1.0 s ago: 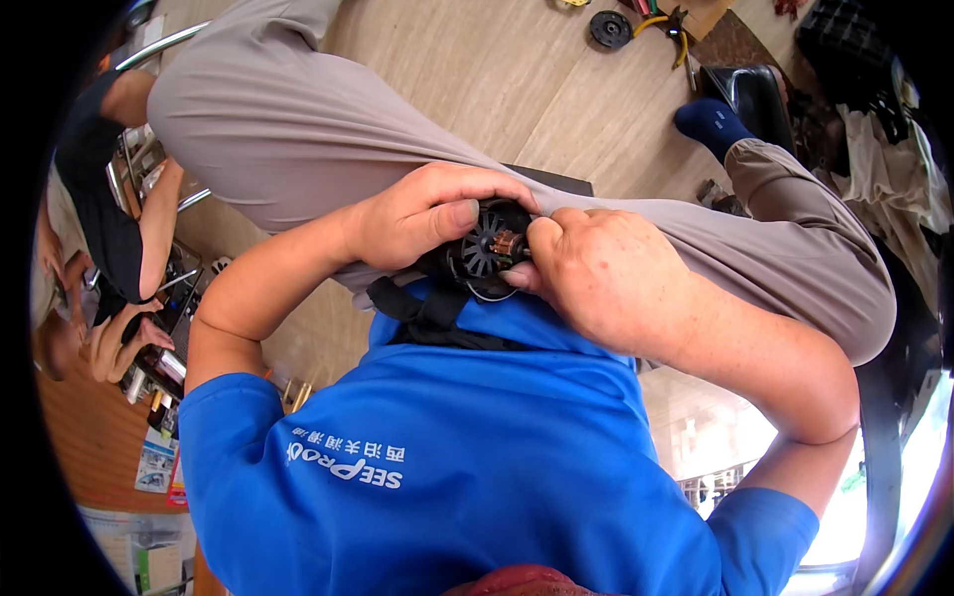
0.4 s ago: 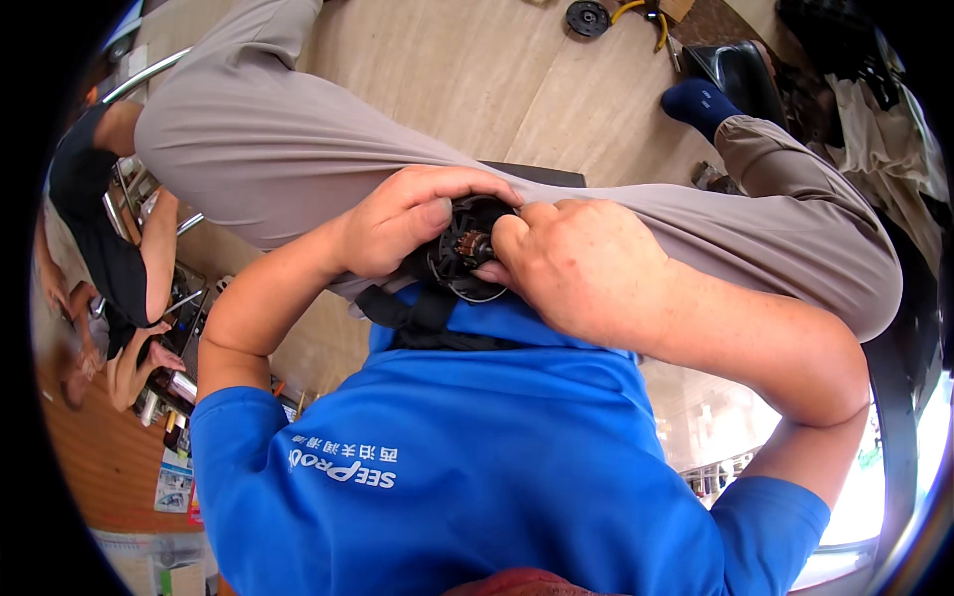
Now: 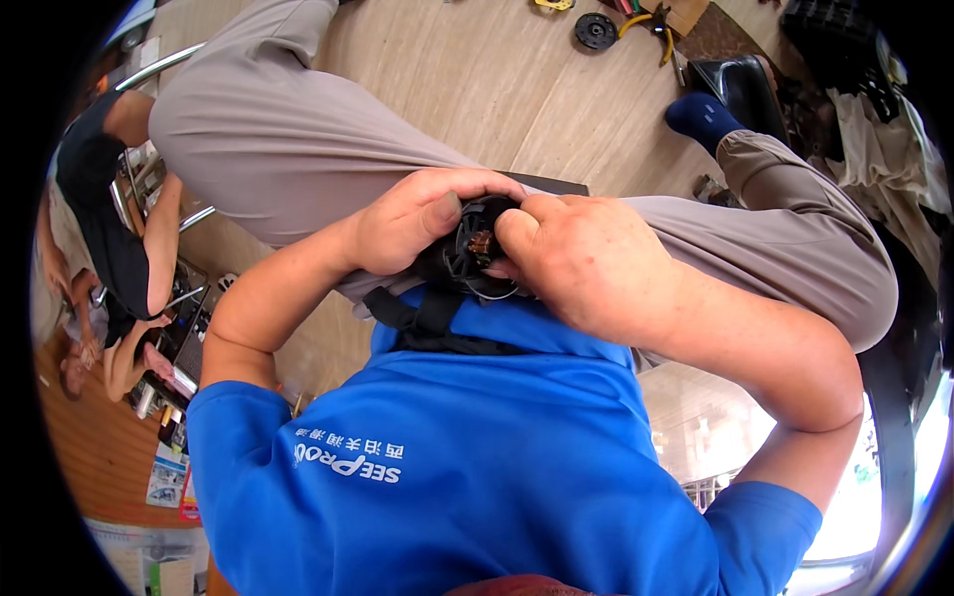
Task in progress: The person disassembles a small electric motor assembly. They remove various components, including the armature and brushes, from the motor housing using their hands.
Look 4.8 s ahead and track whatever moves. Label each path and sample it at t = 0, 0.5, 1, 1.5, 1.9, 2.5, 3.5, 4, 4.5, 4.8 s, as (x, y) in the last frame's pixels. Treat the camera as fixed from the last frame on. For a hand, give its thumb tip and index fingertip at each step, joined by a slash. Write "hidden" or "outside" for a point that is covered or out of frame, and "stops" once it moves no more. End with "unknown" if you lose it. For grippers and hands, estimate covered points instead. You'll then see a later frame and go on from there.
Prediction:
black cylindrical motor housing: (465, 247) (467, 237) (468, 223) (470, 224) (486, 189) (517, 156) (493, 153) (334, 126) (314, 81) (330, 79)
motor armature with copper commutator: (479, 244) (495, 223) (497, 202) (506, 199) hidden hidden (500, 148) (327, 111) (283, 60) (304, 67)
left hand: (460, 204)/(524, 199) (469, 165)/(528, 182) (444, 135)/(530, 162) (449, 142)/(530, 163) (467, 95)/(539, 127) (469, 83)/(542, 144) (498, 231)/(502, 88) (312, 225)/(359, 38) (210, 103)/(310, 28) (248, 92)/(333, 31)
right hand: (511, 267)/(530, 247) (518, 238)/(543, 213) (526, 230)/(504, 180) (525, 222)/(522, 184) (533, 145)/(516, 128) (542, 108)/(537, 131) (649, 19)/outside (653, 61)/(669, 58) (604, 38)/(614, 35) (584, 17)/(596, 5)

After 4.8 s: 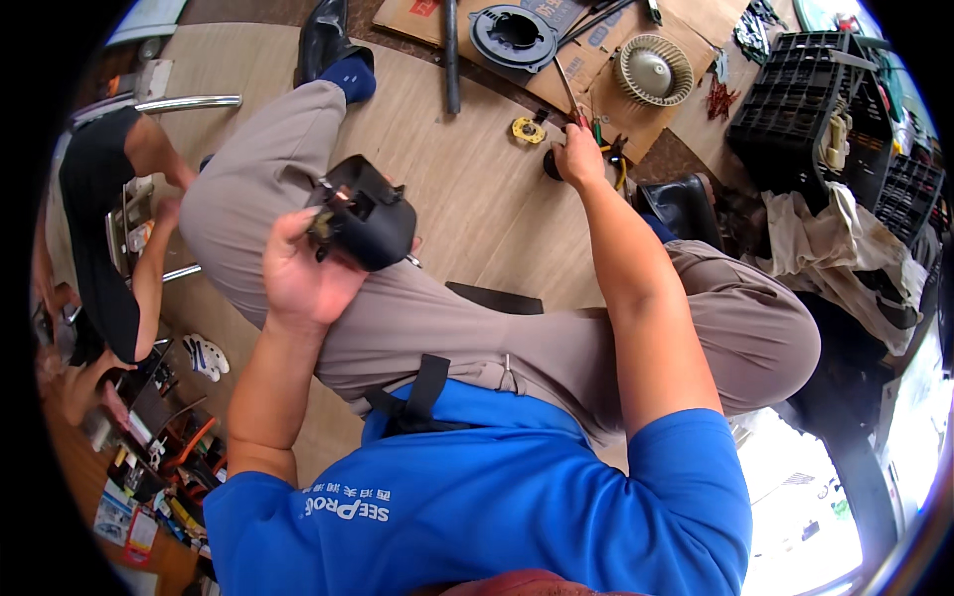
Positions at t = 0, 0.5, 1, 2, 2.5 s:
black cylindrical motor housing: (365, 215) (485, 160) (477, 167) (442, 220) (507, 224)
motor armature with copper commutator: (344, 197) (435, 171) (478, 163) (435, 214) (510, 223)
yellow brush holder plate: (528, 131) (528, 131) (528, 131) (528, 115) (585, 132)
left hand: (298, 208)/(368, 165) (489, 145)/(493, 140) (484, 135)/(488, 141) (424, 175)/(448, 181) (519, 182)/(522, 193)
right hand: (556, 145)/(567, 133) (535, 123)/(508, 153) (517, 140)/(503, 153) (529, 112)/(527, 116) (607, 113)/(591, 122)

